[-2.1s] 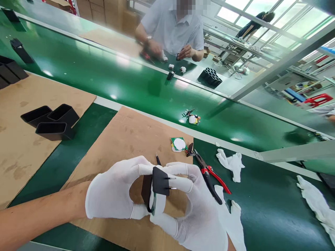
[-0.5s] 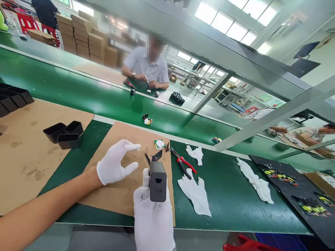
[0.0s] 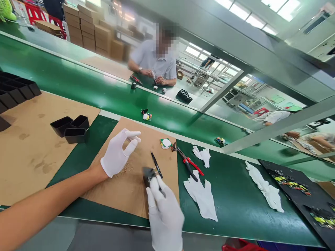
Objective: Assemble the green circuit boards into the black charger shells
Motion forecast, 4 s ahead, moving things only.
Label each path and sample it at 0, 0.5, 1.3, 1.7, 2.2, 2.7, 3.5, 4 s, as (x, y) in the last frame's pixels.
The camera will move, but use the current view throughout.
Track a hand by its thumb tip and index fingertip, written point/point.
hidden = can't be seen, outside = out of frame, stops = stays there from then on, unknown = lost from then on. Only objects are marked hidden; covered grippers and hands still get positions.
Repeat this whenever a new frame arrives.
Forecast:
black charger shell: (148, 177) (151, 184) (150, 185) (149, 186) (145, 190) (152, 187) (148, 185) (152, 183)
green circuit board with plug cap: (151, 174) (148, 181) (147, 180) (146, 181) (143, 189) (148, 185) (149, 184) (153, 182)
left hand: (137, 138)/(141, 134) (142, 157)/(146, 155) (146, 188)/(156, 178) (147, 193)/(153, 180) (142, 185)/(140, 181) (147, 196)/(145, 183) (149, 196)/(145, 185) (154, 195)/(153, 181)
right hand: (156, 190)/(154, 176) (154, 190)/(159, 177) (147, 188)/(149, 177) (151, 192)/(153, 181) (137, 187)/(147, 179) (156, 190)/(155, 182) (155, 190)/(150, 181) (160, 189)/(152, 180)

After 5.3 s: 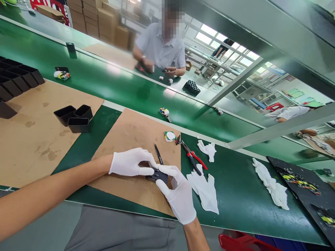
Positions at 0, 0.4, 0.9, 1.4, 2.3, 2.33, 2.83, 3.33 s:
left hand: (152, 172)/(155, 172) (153, 176)/(155, 173) (153, 178)/(155, 170) (154, 176)/(156, 169) (150, 169)/(151, 164) (150, 170)/(151, 165) (143, 147)/(141, 148) (145, 147)/(142, 146)
right hand: (158, 178)/(158, 168) (157, 180)/(156, 169) (158, 178)/(157, 173) (158, 183)/(152, 173) stops

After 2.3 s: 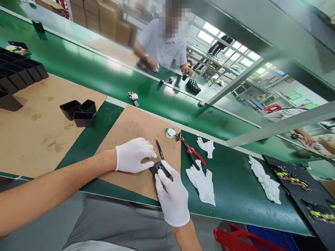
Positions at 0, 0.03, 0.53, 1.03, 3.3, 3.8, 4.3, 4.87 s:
left hand: (152, 164)/(153, 159) (152, 164)/(153, 159) (146, 143)/(144, 144) (148, 143)/(145, 142) (157, 147)/(152, 142) (158, 147)/(151, 143) (155, 150)/(150, 148) (152, 150)/(148, 150)

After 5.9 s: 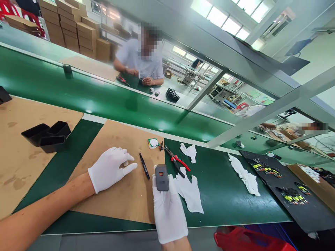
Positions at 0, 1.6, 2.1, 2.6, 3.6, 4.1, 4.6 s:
black charger shell: hidden hidden hidden (157, 197) (173, 150) (162, 149) (159, 150)

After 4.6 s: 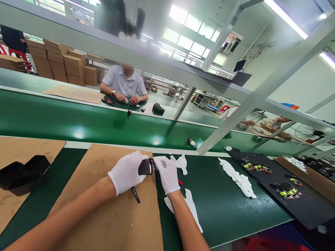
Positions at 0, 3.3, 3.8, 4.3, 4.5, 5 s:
black charger shell: (144, 167) (8, 135) stops
green circuit board with plug cap: (151, 167) (4, 127) stops
black charger shell: (25, 183) (25, 183) (25, 183) (25, 183) (25, 183) (47, 185)
green circuit board with plug cap: (191, 142) (191, 142) (191, 142) (191, 142) (137, 136) (136, 135)

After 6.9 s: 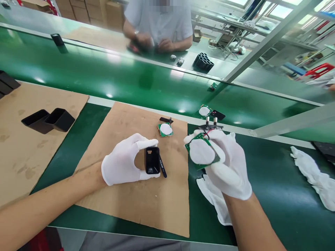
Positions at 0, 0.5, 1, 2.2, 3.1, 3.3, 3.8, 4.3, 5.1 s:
green circuit board with plug cap: (203, 150) (168, 169) (160, 167) (159, 165) (172, 167) (163, 167) (160, 166) stops
right hand: (205, 164)/(200, 137) (164, 201)/(165, 155) (152, 189)/(156, 156) (155, 176)/(156, 155) (168, 182)/(171, 150) (158, 184)/(161, 155) (156, 178)/(157, 160) (156, 175)/(157, 156) (158, 172)/(157, 157)

